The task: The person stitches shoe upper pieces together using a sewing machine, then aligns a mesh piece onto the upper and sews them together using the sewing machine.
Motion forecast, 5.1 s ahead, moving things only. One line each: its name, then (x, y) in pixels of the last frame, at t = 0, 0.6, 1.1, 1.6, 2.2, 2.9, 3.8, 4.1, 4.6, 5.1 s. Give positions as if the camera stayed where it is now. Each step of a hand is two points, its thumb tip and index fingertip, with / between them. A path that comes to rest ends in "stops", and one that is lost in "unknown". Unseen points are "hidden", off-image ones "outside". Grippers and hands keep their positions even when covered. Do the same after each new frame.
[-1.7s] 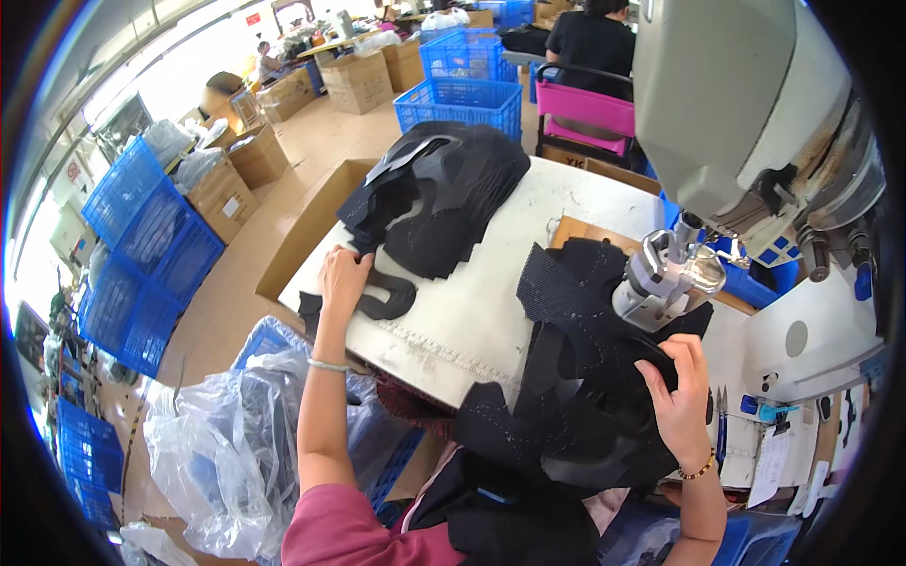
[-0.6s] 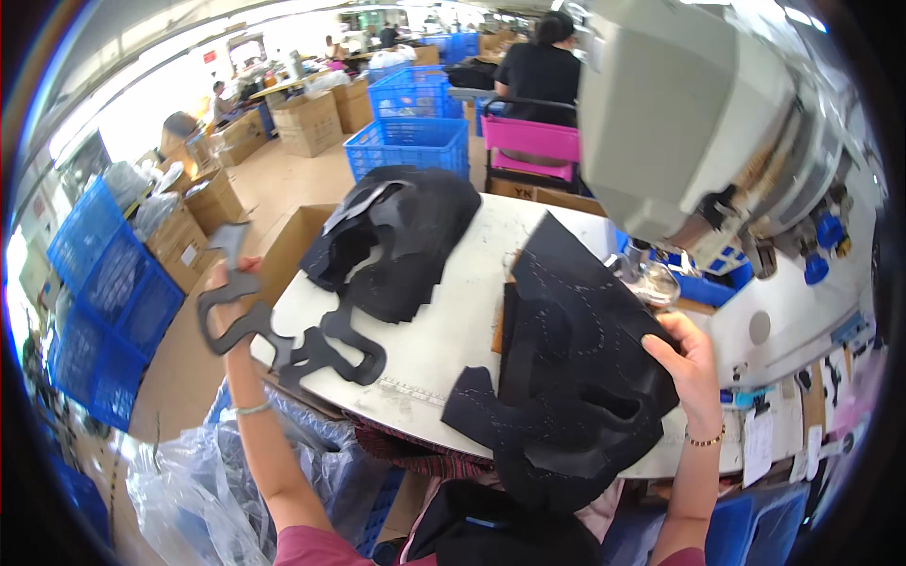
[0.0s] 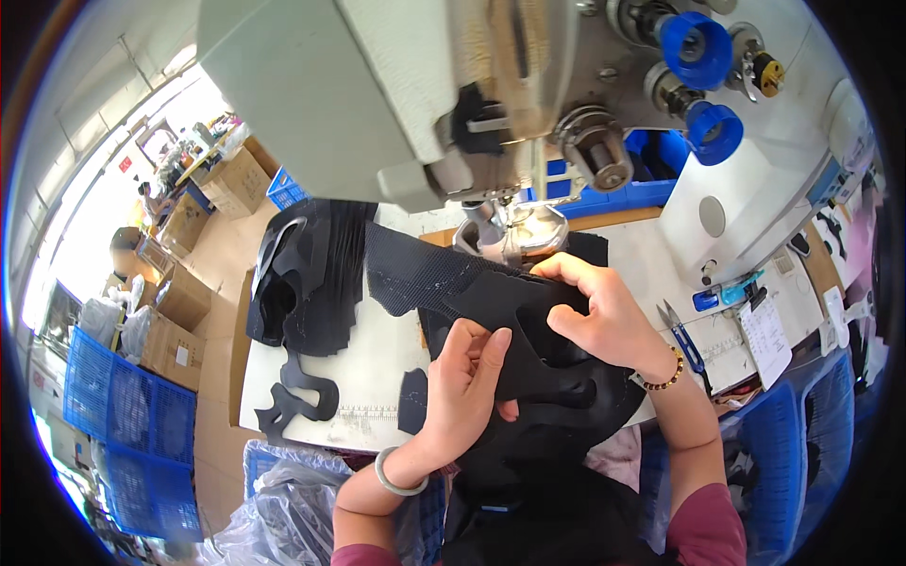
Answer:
black mesh shoe upper: (517, 318) (571, 399) (570, 287) (582, 272) (581, 259) (590, 253) (571, 256) (569, 251) (571, 252) (577, 248)
black cut-out overlay piece: (527, 361) (594, 445) (567, 308) (574, 301) (576, 292) (581, 289) (558, 294) (553, 291) (553, 292) (551, 274)
left hand: (502, 337)/(494, 351) (512, 402)/(484, 331) (497, 297)/(488, 269) (506, 312)/(485, 285) (504, 302)/(477, 294) (498, 305)/(475, 296) (507, 292)/(471, 263) (505, 293)/(458, 244) (502, 291)/(457, 235) (488, 253)/(479, 245)
right hand: (548, 310)/(535, 275) (565, 358)/(552, 354) (586, 378)/(607, 361) (591, 335)/(601, 322) (597, 315)/(609, 309) (591, 330)/(614, 310) (581, 317)/(571, 304) (579, 315)/(574, 301) (577, 316)/(573, 304) (584, 281)/(578, 268)

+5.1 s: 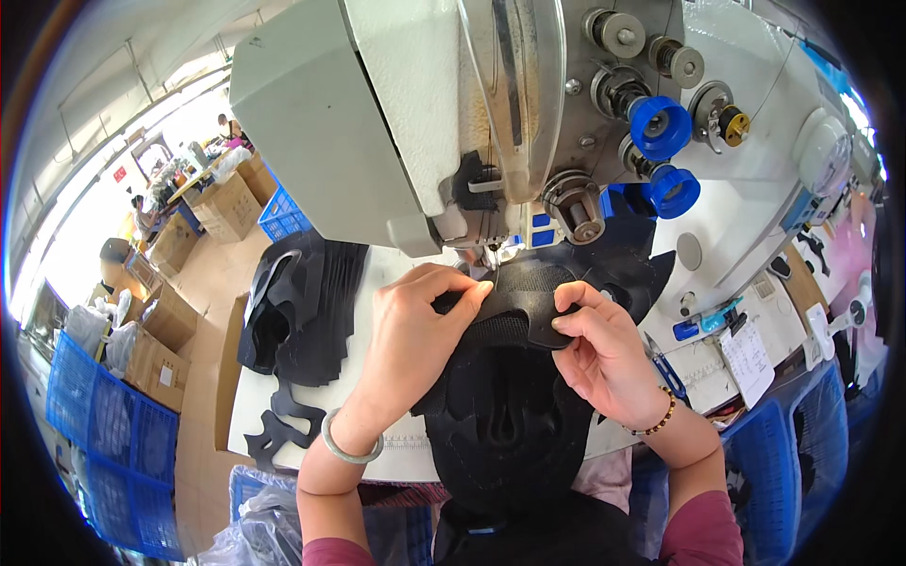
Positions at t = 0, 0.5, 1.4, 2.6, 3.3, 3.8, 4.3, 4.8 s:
black mesh shoe upper: (559, 290) (561, 285) (554, 281) (540, 287) (542, 285) (538, 288) (533, 301) (570, 299)
black cut-out overlay piece: (535, 314) (532, 312) (535, 308) (534, 308) (532, 310) (529, 304) (524, 299) (549, 312)
left hand: (477, 295)/(470, 287) (482, 298)/(474, 291) (486, 300)/(478, 294) (494, 313)/(488, 300) (490, 313)/(488, 299) (484, 309)/(484, 299) (463, 296)/(458, 285) (497, 338)/(511, 300)
right hand: (565, 320)/(559, 308) (559, 333)/(556, 320) (562, 321)/(568, 311) (563, 312)/(570, 304) (554, 306)/(568, 303) (552, 299)/(570, 297) (546, 292)/(560, 293) (530, 323)/(542, 328)

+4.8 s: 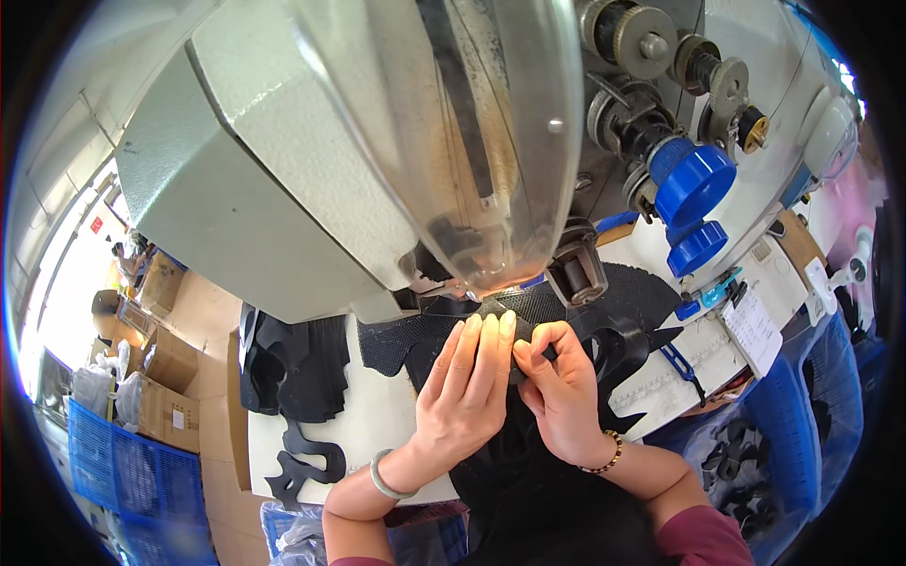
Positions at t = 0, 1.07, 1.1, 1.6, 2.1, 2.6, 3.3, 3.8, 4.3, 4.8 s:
black mesh shoe upper: (566, 314) (571, 367) (569, 368) (584, 385) (551, 373) (544, 372) (548, 373) (549, 369) (529, 376) (526, 376)
black cut-out overlay piece: (545, 331) (538, 361) (536, 361) (527, 366) (512, 362) (508, 361) stops
left hand: (494, 364)/(503, 325) (437, 352)/(452, 321) (435, 362)/(450, 334) (571, 457)/(549, 426) (575, 432)/(551, 402) (569, 415)/(557, 397) (562, 413)/(557, 405) (561, 404)/(552, 408) (514, 400)/(498, 400) (462, 354)/(451, 373)
right hand: (526, 346)/(539, 349) (601, 369)/(604, 359) (599, 372)/(602, 359) (592, 379)/(578, 346) (576, 386)/(574, 361) (568, 379)/(583, 365) (564, 384)/(585, 371) (570, 373)/(555, 318) (570, 368)/(560, 355) (572, 366)/(565, 355)

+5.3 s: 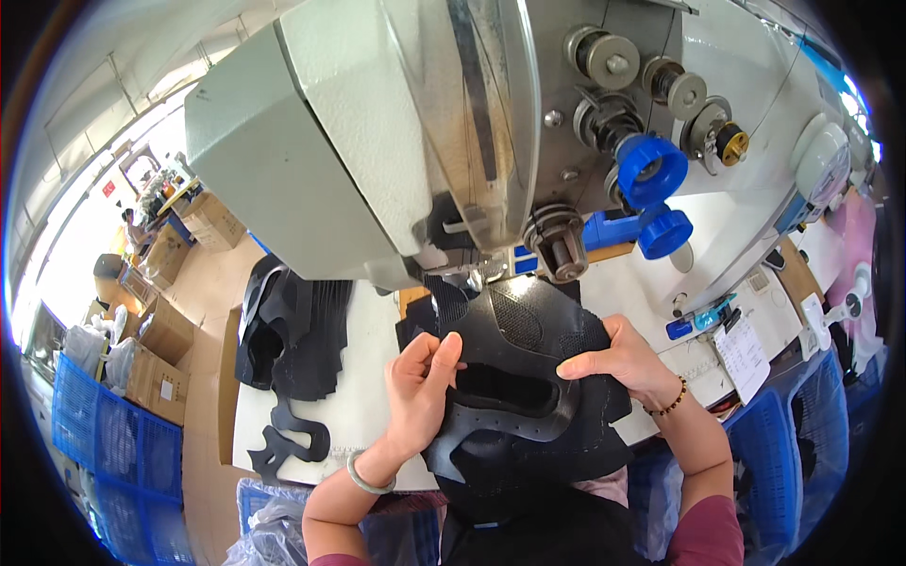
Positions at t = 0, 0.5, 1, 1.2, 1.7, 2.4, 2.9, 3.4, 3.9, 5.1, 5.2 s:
black mesh shoe upper: (521, 375) (523, 376) (520, 367) (519, 365) (517, 354) (522, 346) (516, 341) (508, 341) (505, 328) (495, 329) (493, 329)
black cut-out overlay piece: (503, 357) (505, 355) (501, 345) (501, 341) (499, 330) (503, 330) (492, 330) (482, 332) (471, 320) (457, 317) (454, 318)
right hand: (564, 369)/(559, 359) (562, 372)/(560, 365) (562, 366)/(555, 353) (557, 358)/(556, 345) (552, 344)/(547, 326) (533, 343)/(527, 325) (520, 352)/(512, 339) (499, 348)/(493, 329) (488, 327)/(484, 316) (486, 335)/(483, 326) (486, 336)/(483, 330)

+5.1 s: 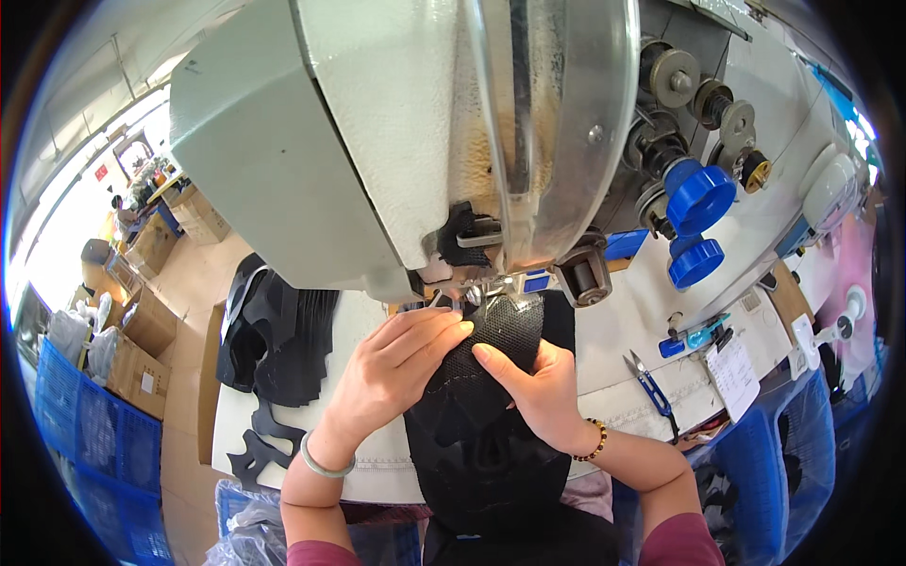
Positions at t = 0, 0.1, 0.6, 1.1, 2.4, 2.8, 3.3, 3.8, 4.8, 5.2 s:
black cut-out overlay piece: (453, 333) (450, 334) (447, 325) (444, 331) (438, 329) (439, 322) (434, 332) (430, 341) (439, 370) (444, 370)
right hand: (483, 353)/(480, 343) (482, 354)/(479, 347) (496, 360)/(492, 368) (501, 363)/(495, 378) (534, 327)/(527, 347) (480, 371)/(479, 403) (496, 357)/(488, 388) (506, 348)/(494, 347) (478, 364)/(471, 366) (474, 370)/(468, 383)

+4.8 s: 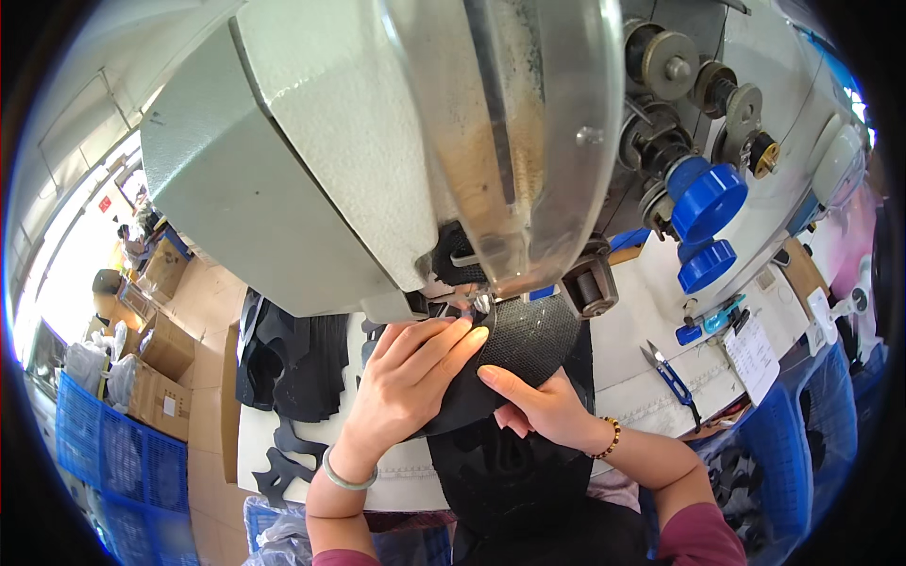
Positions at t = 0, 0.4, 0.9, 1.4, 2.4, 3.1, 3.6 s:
black mesh shoe upper: (507, 347) (503, 347) (497, 349) (499, 344) (497, 343) (498, 355) (488, 347)
black cut-out overlay piece: (450, 379) (455, 380) (457, 385) (467, 386) (468, 361) (526, 392) (525, 380)
left hand: (450, 366)/(473, 335) (453, 365)/(472, 328) (446, 358)/(470, 330) (455, 362)/(473, 330) (483, 378)/(481, 327) (480, 380)/(489, 341) (491, 380)/(501, 378)
right hand: (488, 370)/(482, 372) (485, 378)/(480, 390) (486, 385)/(487, 418) (497, 378)/(498, 421) (528, 338)/(509, 329) (542, 312)/(528, 312) (584, 331)/(609, 350)

